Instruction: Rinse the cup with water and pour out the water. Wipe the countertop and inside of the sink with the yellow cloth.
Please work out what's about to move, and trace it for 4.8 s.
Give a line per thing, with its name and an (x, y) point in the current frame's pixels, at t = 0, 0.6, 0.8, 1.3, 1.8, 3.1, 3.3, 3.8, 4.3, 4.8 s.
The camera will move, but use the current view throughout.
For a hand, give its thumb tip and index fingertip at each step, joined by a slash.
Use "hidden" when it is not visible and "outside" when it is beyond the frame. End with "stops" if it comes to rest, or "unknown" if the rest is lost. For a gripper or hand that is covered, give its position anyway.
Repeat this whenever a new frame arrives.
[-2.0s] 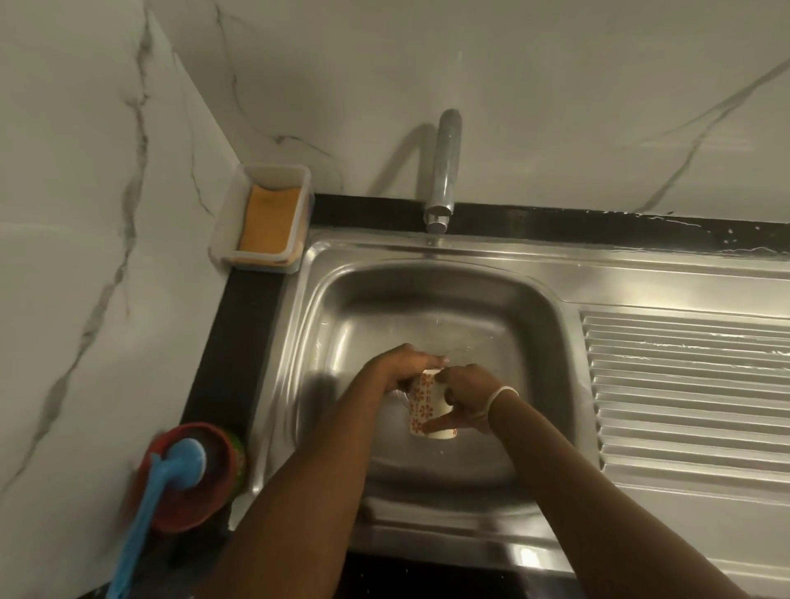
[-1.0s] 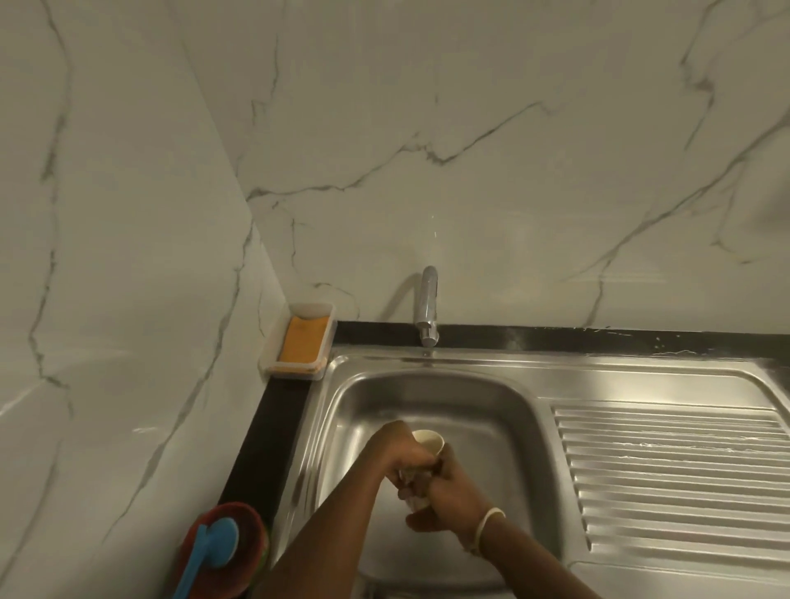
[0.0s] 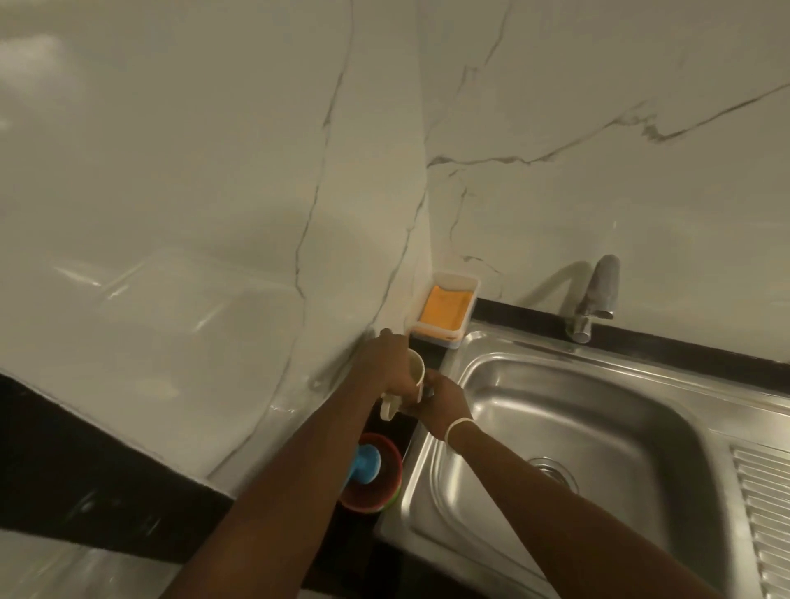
cream mug with red flowers: (409, 377) (408, 384) (401, 398) (378, 385) (377, 385) hidden hidden hidden (390, 393) (390, 393)
orange-yellow cloth: (444, 309) (444, 309) (444, 309) (442, 306) (441, 304) outside outside outside (750, 447) outside
left hand: (419, 390)/(406, 343) (398, 394)/(395, 377) (401, 401)/(391, 386) (402, 380)/(398, 373) (400, 380)/(396, 377) outside outside outside (718, 464)/(688, 432) (693, 467)/(679, 444)
right hand: (400, 412)/(408, 377) (400, 416)/(404, 401) (441, 325)/(436, 325) (427, 308)/(432, 303) (431, 292)/(448, 294) outside outside outside (736, 430)/(734, 406) outside

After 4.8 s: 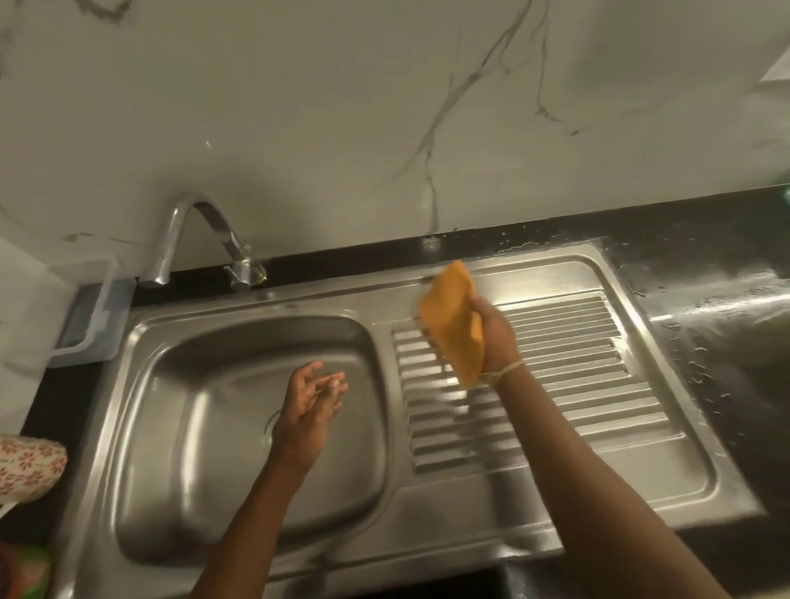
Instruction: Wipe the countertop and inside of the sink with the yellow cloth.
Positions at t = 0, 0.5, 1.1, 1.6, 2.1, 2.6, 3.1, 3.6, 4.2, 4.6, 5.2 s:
orange-yellow cloth: (453, 322) (610, 341) (537, 343) (336, 377) (679, 387) (650, 422) (334, 540) (482, 509) (692, 467) (671, 453) (628, 370)
left hand: (333, 386)/(327, 366) (427, 368)/(407, 355) (315, 406)/(311, 391) (284, 414)/(283, 397) (399, 426)/(394, 415) (373, 447)/(369, 433) (269, 472)/(277, 456) (277, 440)/(290, 434) (397, 424)/(400, 418) (423, 425)/(419, 420) (422, 411)/(418, 413)
right hand: (458, 294)/(448, 304) (622, 320)/(625, 308) (505, 331)/(530, 314) (340, 363)/(335, 355) (680, 362)/(658, 362) (626, 408)/(630, 371) (314, 511)/(331, 504) (269, 549)/(282, 539) (698, 389)/(680, 421) (682, 427)/(664, 413) (580, 388)/(624, 346)

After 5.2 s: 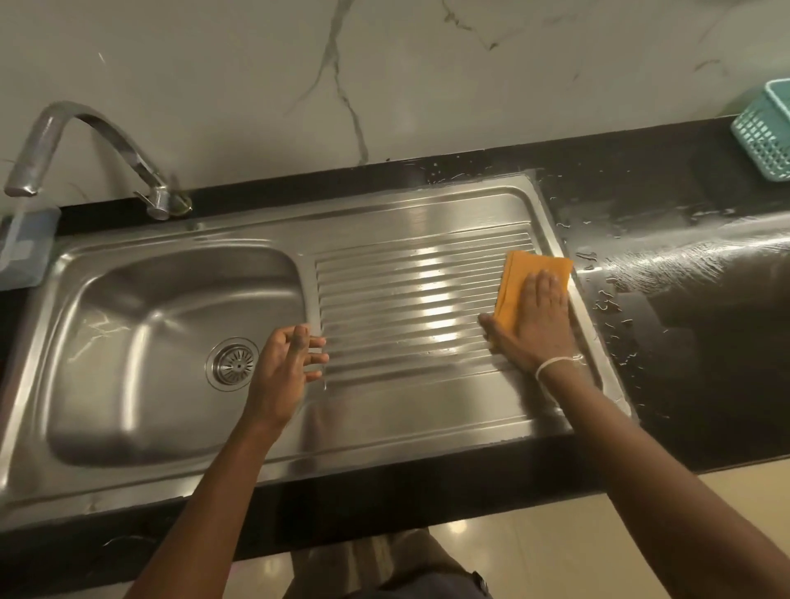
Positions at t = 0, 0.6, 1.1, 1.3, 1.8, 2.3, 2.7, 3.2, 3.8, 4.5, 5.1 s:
orange-yellow cloth: (530, 294) (509, 266) (522, 343) (391, 361) (372, 339) (507, 277) (333, 309) (559, 386) (576, 410) (154, 498) (20, 463)
left hand: (304, 322)/(315, 329) (273, 324)/(285, 325) (265, 339)/(285, 337) (243, 355)/(266, 350) (205, 358)/(235, 350) (192, 350)/(227, 347) (194, 364)/(223, 365) (283, 390)/(291, 398) (290, 383)/(298, 389) (35, 427)/(51, 427) outside
right hand: (484, 312)/(537, 274) (486, 262)/(508, 226) (485, 335)/(527, 297) (362, 354)/(390, 311) (372, 315)/(359, 312) (481, 269)/(499, 265) (332, 310)/(321, 290) (546, 348)/(526, 330) (555, 421)/(559, 374) (123, 514)/(152, 462) (5, 480)/(20, 430)

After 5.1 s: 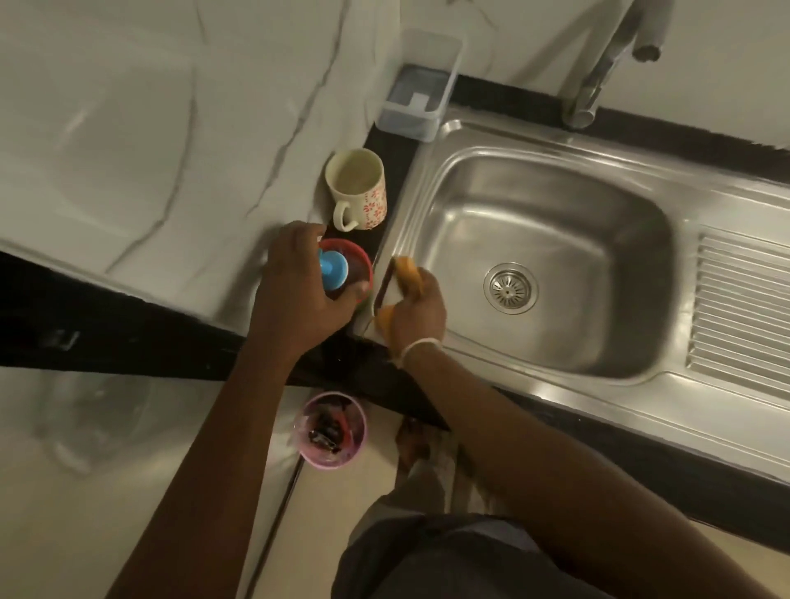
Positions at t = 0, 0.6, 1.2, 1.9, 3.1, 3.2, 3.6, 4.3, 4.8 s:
cream mug with red flowers: (358, 189) (358, 189) (358, 189) (358, 189) (381, 143) (384, 118) (370, 134) (380, 183) (388, 176)
orange-yellow cloth: (400, 296) (421, 386) (303, 354) (454, 267) (366, 248) (357, 240) (341, 228) (413, 165) (417, 170)
red soap tub with blue brush: (339, 270) (352, 273) (334, 250) (348, 275) (331, 293) stops
left hand: (365, 285)/(323, 232) (360, 317)/(345, 239) (358, 290)/(325, 203) (369, 313)/(344, 234) (371, 170)/(381, 101) (368, 152)/(378, 79) (357, 166)/(366, 99) (364, 216)/(377, 156) (375, 221)/(370, 161)
right hand: (389, 306)/(405, 269) (445, 423)/(408, 395) (316, 356)/(281, 329) (468, 267)/(462, 236) (384, 272)/(355, 249) (371, 263)/(343, 235) (346, 235)/(333, 211) (424, 185)/(418, 147) (429, 185)/(418, 150)

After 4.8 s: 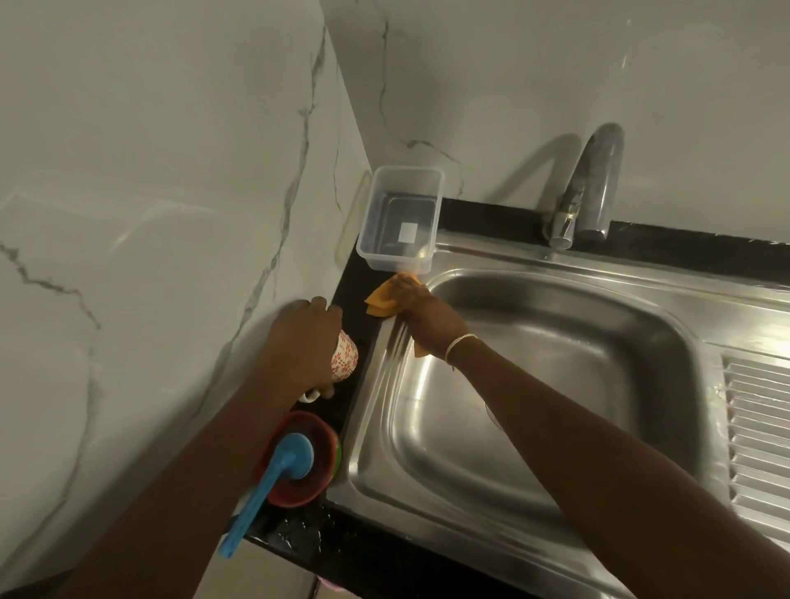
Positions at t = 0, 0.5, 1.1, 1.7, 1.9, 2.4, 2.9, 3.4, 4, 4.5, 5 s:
orange-yellow cloth: (395, 300) (376, 319) (411, 264) (444, 214) (492, 219) (556, 289) outside outside outside (634, 249) (587, 277)
clear plastic container: (402, 220) (404, 218) (382, 195) (377, 204) (385, 219) (388, 215) (389, 221) stops
left hand: (339, 382)/(334, 315) (392, 255)/(393, 255) (373, 224)/(370, 217) (367, 237)/(369, 234) (375, 249)/(379, 245) (429, 276)/(419, 238) (601, 328)/(599, 293) (601, 319)/(577, 292) (592, 321)/(570, 296) (544, 345)/(523, 319) (531, 353)/(509, 323)
right hand: (408, 314)/(395, 280) (382, 343)/(364, 311) (353, 280)/(345, 274) (450, 234)/(453, 193) (502, 241)/(505, 212) (575, 318)/(571, 279) outside outside outside (638, 241)/(633, 221) (592, 272)/(573, 260)

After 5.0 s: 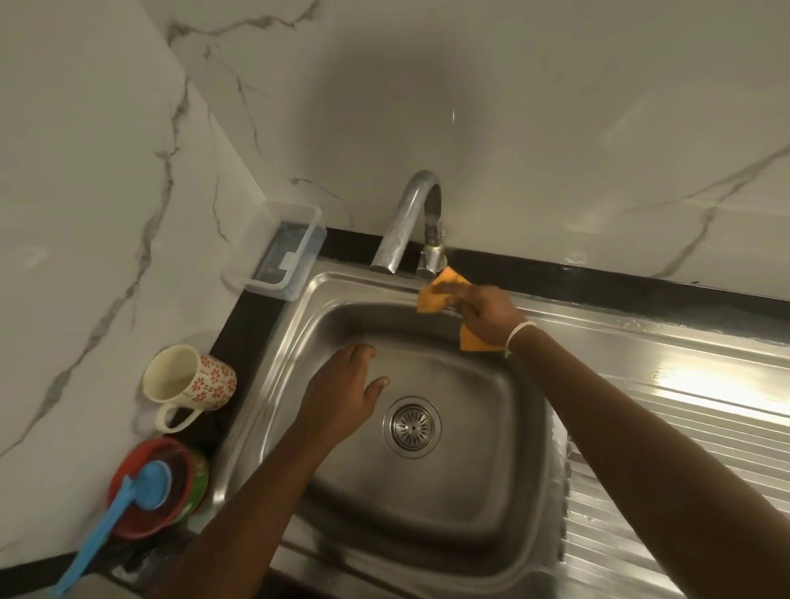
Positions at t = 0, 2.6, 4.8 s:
orange-yellow cloth: (453, 304) (486, 499) hidden
left hand: (387, 377)/(372, 348) (291, 519)/(311, 471) (282, 416)/(311, 374)
right hand: (456, 300)/(442, 288) (484, 519)/(489, 518) unknown

